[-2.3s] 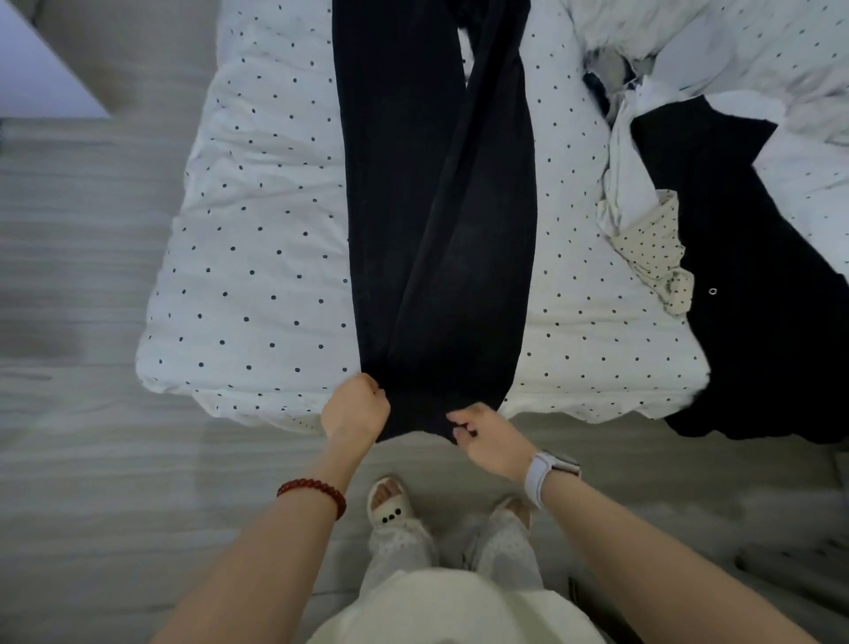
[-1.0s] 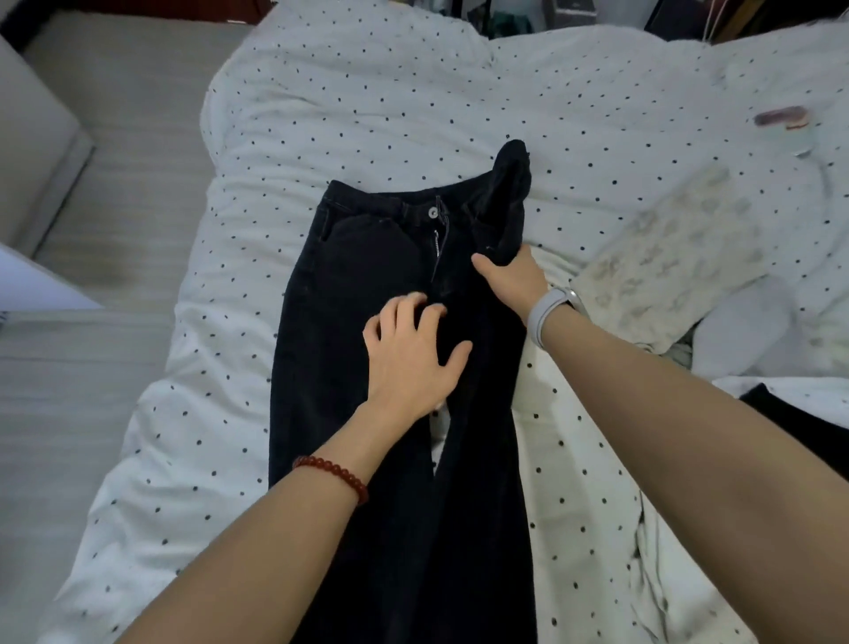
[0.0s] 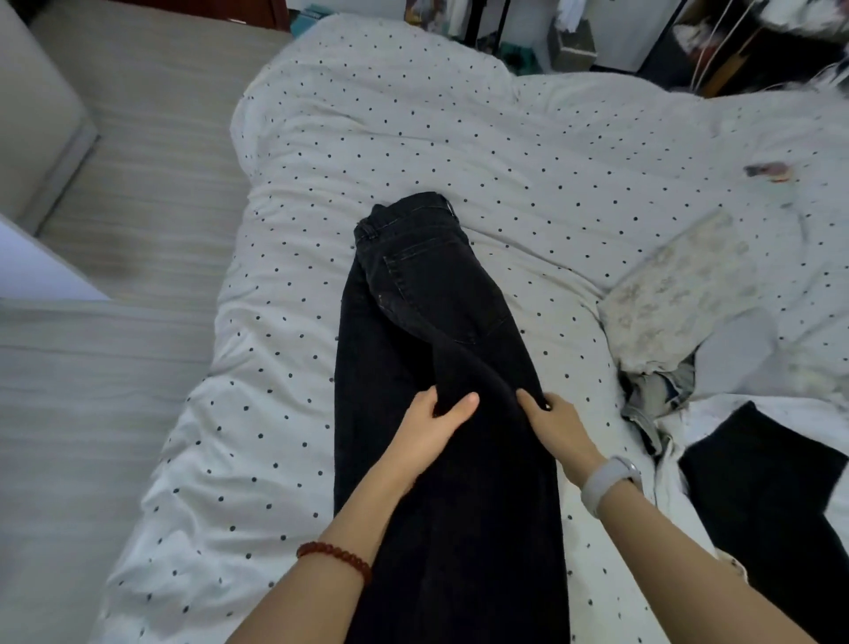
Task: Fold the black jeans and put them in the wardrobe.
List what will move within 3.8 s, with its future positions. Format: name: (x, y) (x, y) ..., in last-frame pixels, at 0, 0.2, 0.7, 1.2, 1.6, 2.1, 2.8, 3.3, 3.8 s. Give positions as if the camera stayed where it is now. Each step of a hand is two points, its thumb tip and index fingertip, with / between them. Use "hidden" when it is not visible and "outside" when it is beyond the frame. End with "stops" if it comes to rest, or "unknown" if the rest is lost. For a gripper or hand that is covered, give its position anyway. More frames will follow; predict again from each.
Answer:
black jeans: (448, 451) (456, 470) (415, 439) (418, 352) (422, 371) (423, 454) (424, 580) (428, 622) (418, 641)
left hand: (471, 390)/(463, 386) (423, 376)/(429, 378) (358, 353)/(356, 360) (357, 230)/(364, 217) (365, 282)/(354, 281) (372, 458)/(362, 459) (334, 634)/(338, 638) outside outside
right hand: (513, 390)/(516, 400) (508, 399)/(518, 399) (488, 360)/(497, 345) (469, 246)/(482, 237) (462, 290)/(477, 261) (452, 473)/(460, 428) outside outside outside

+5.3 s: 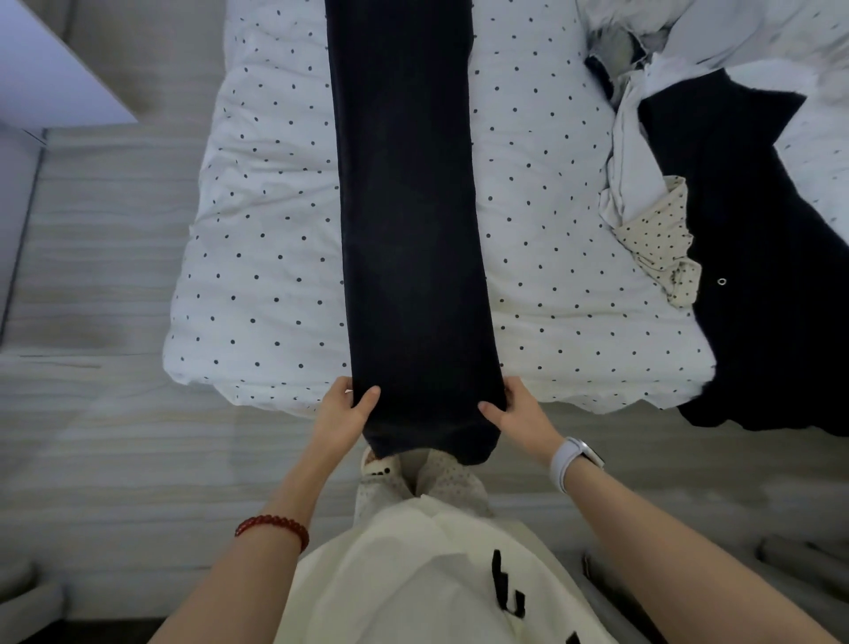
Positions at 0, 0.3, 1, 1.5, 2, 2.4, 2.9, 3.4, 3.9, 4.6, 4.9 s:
black jeans: (409, 212) (412, 238) (370, 206) (397, 75) outside outside outside outside (394, 5) outside outside
left hand: (376, 384)/(368, 386) (370, 414)/(339, 371) (305, 389)/(331, 355) outside outside outside outside outside (349, 31)/(327, 27) (330, 47)/(345, 64) (340, 46)/(354, 80)
right hand: (479, 401)/(487, 385) (493, 427)/(504, 378) (549, 389)/(539, 348) (594, 6)/(573, 37) outside outside outside outside outside (426, 49)/(431, 36) (444, 55)/(446, 68)

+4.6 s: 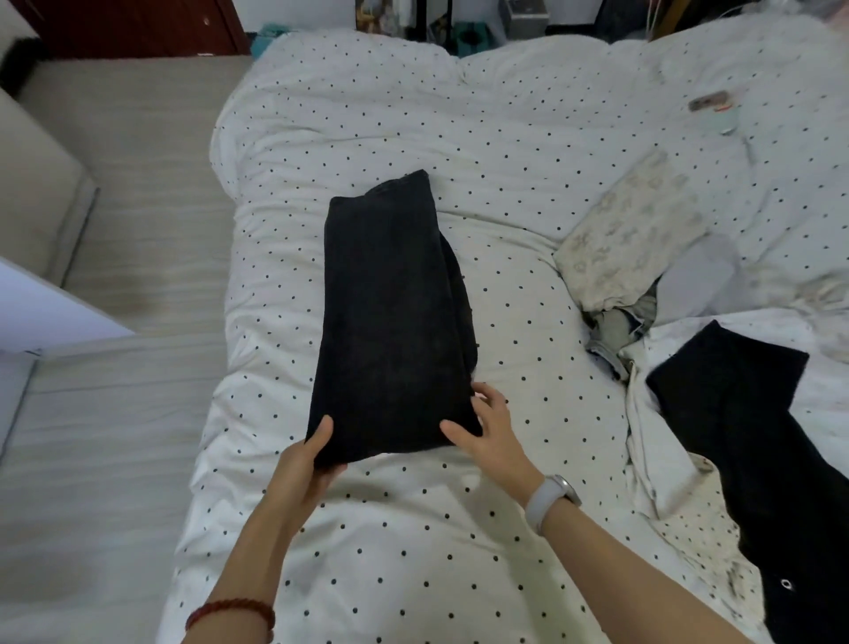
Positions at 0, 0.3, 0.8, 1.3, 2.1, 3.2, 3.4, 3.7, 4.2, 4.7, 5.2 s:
black jeans: (393, 325) (400, 339) (426, 393) (445, 512) (449, 495) (415, 358) (421, 359) (420, 360) (414, 363) (400, 386) (28, 543)
left hand: (334, 418)/(349, 423) (346, 438)/(361, 456) (392, 531)/(391, 538) outside (382, 633)/(379, 589) (340, 327)/(321, 309) (344, 323)/(330, 306) (342, 323)/(334, 317) (358, 353)/(320, 336) (323, 385)/(308, 343) outside
right hand: (437, 421)/(441, 407) (457, 436)/(459, 433) (510, 485)/(519, 495) outside (575, 629)/(559, 579) (463, 324)/(479, 300) (490, 367)/(488, 336) (492, 348)/(495, 327) (460, 336)/(485, 304) (466, 354)/(462, 312) (143, 442)/(114, 373)

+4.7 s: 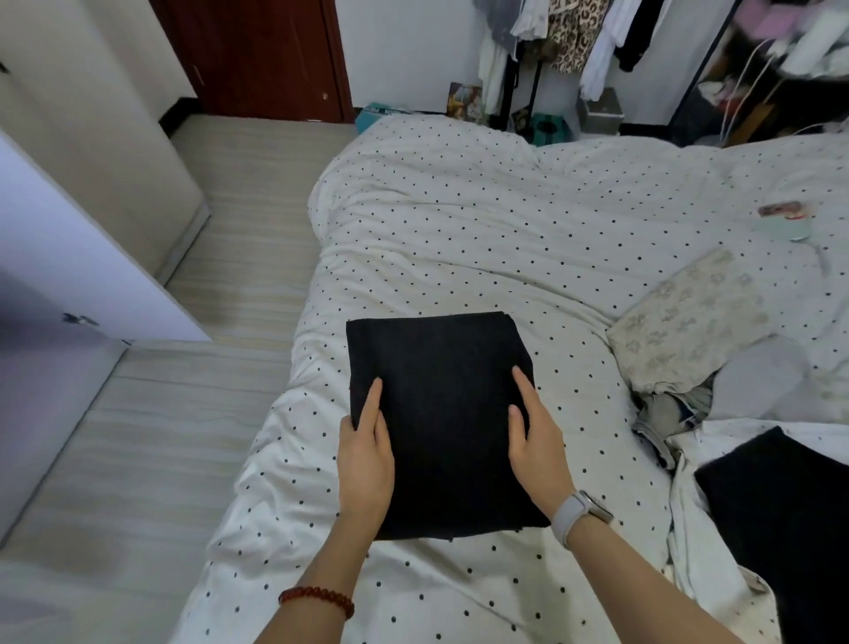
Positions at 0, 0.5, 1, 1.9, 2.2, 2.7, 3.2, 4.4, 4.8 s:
black jeans: (444, 425) (148, 490) outside outside hidden hidden hidden hidden hidden
left hand: (378, 411)/(372, 370) outside unknown
right hand: (510, 406)/(511, 367) (257, 421)/(248, 364) outside outside unknown

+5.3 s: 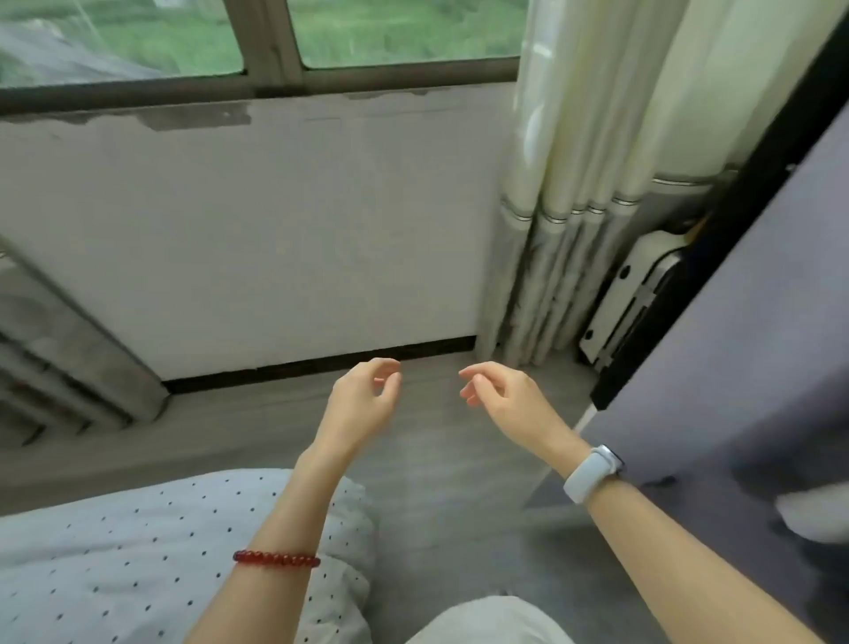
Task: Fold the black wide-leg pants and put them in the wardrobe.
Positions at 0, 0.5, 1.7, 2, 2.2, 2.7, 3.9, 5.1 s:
left hand: (395, 372)/(403, 364) (146, 331)/(148, 327) outside outside outside outside outside outside
right hand: (476, 377)/(456, 378) (234, 292)/(224, 304) outside outside outside outside unknown

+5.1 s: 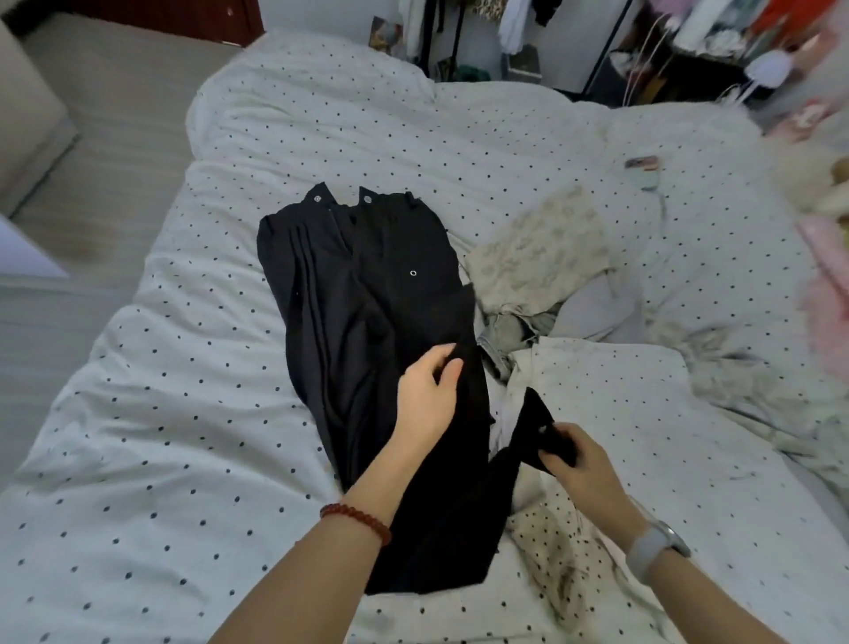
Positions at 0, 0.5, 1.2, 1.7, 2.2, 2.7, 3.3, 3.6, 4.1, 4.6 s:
black wide-leg pants: (391, 372) (433, 400) (432, 455) (419, 451) (540, 580) (496, 512) (450, 455) (466, 464) (494, 486) (463, 459)
left hand: (455, 358)/(454, 342) (810, 531)/(809, 519) (477, 633)/(414, 619) outside/(424, 627) outside outside outside outside outside outside
right hand: (536, 450)/(536, 432) outside (595, 606)/(605, 542) (611, 567)/(607, 567) outside outside outside outside outside outside

